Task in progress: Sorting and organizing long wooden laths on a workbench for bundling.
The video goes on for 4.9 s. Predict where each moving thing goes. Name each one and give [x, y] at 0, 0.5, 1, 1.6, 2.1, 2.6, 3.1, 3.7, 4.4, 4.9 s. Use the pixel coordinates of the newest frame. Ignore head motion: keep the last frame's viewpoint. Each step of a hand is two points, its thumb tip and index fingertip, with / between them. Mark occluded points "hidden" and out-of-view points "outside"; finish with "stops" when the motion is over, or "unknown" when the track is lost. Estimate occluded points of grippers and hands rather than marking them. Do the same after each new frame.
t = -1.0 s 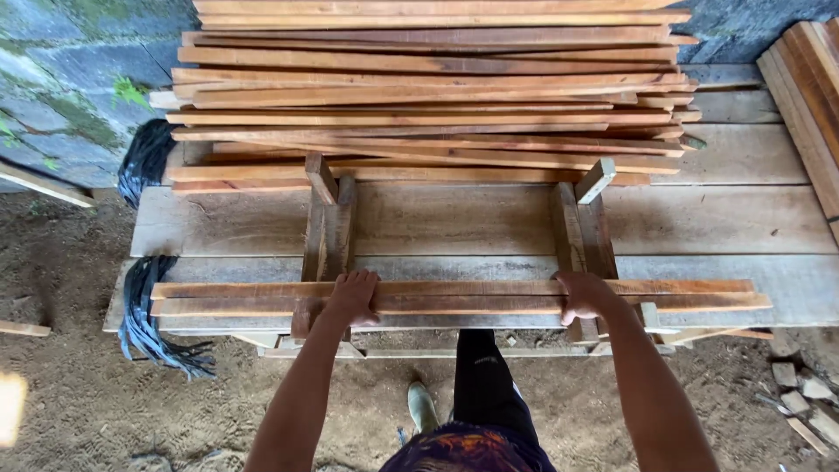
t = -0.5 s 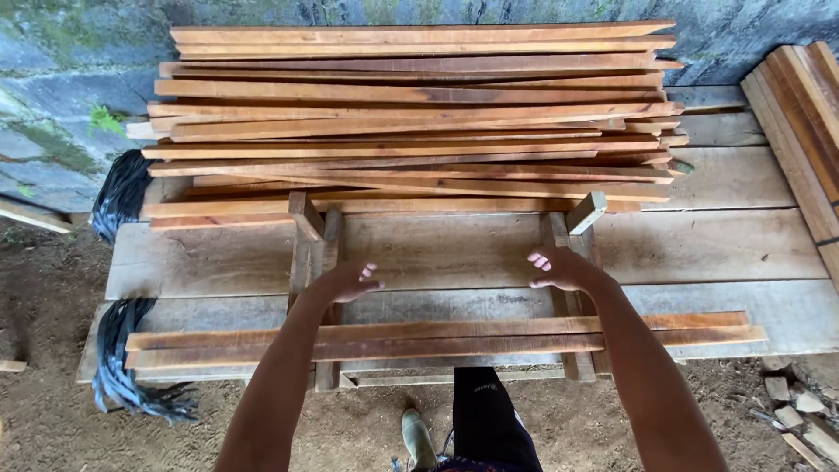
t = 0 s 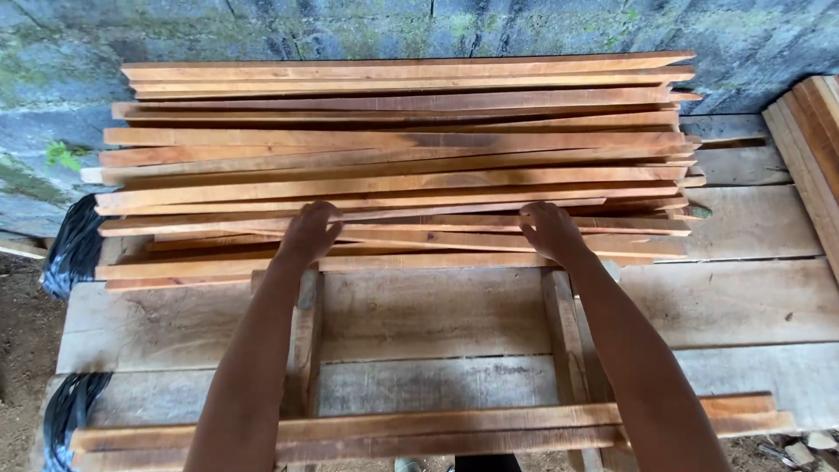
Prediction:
long orange-brown wooden lath: [393, 184] [402, 187] [400, 205] [418, 305] [425, 348] [415, 346] [419, 353] [417, 380] [418, 374] [425, 375]
left hand: [341, 226]/[339, 216] [333, 199]/[320, 184] [328, 218]/[311, 196] [325, 318]/[315, 295] [348, 363]/[331, 344] [349, 359]/[332, 324] [352, 367]/[344, 343] [343, 385]/[339, 369] [373, 382]/[359, 378] [346, 379]/[337, 362]
right hand: [523, 227]/[522, 213] [502, 188]/[508, 166] [534, 206]/[544, 187] [564, 305]/[560, 290] [536, 355]/[543, 329] [523, 359]/[533, 329] [507, 363]/[510, 340] [513, 383]/[514, 369] [499, 376]/[512, 371] [529, 378]/[544, 365]

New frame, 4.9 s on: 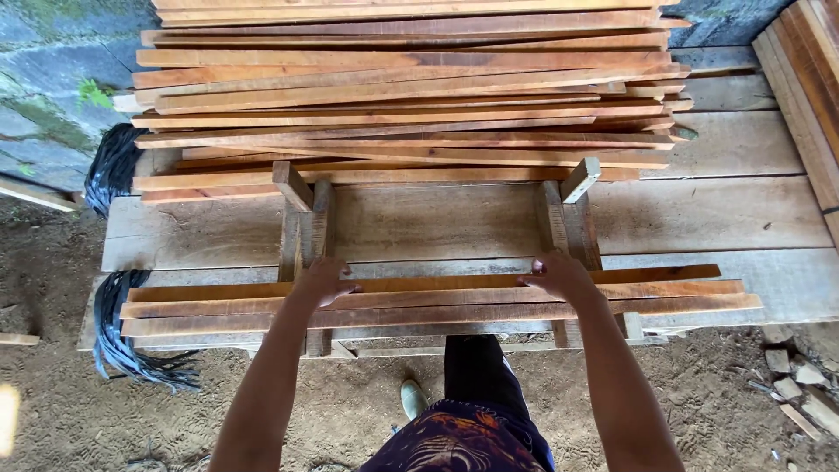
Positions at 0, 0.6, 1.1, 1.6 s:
left hand: [354, 290]/[345, 277] [339, 277]/[337, 277] stops
right hand: [521, 282]/[535, 274] [529, 271]/[542, 273] [533, 269]/[544, 270] [535, 269]/[542, 267]

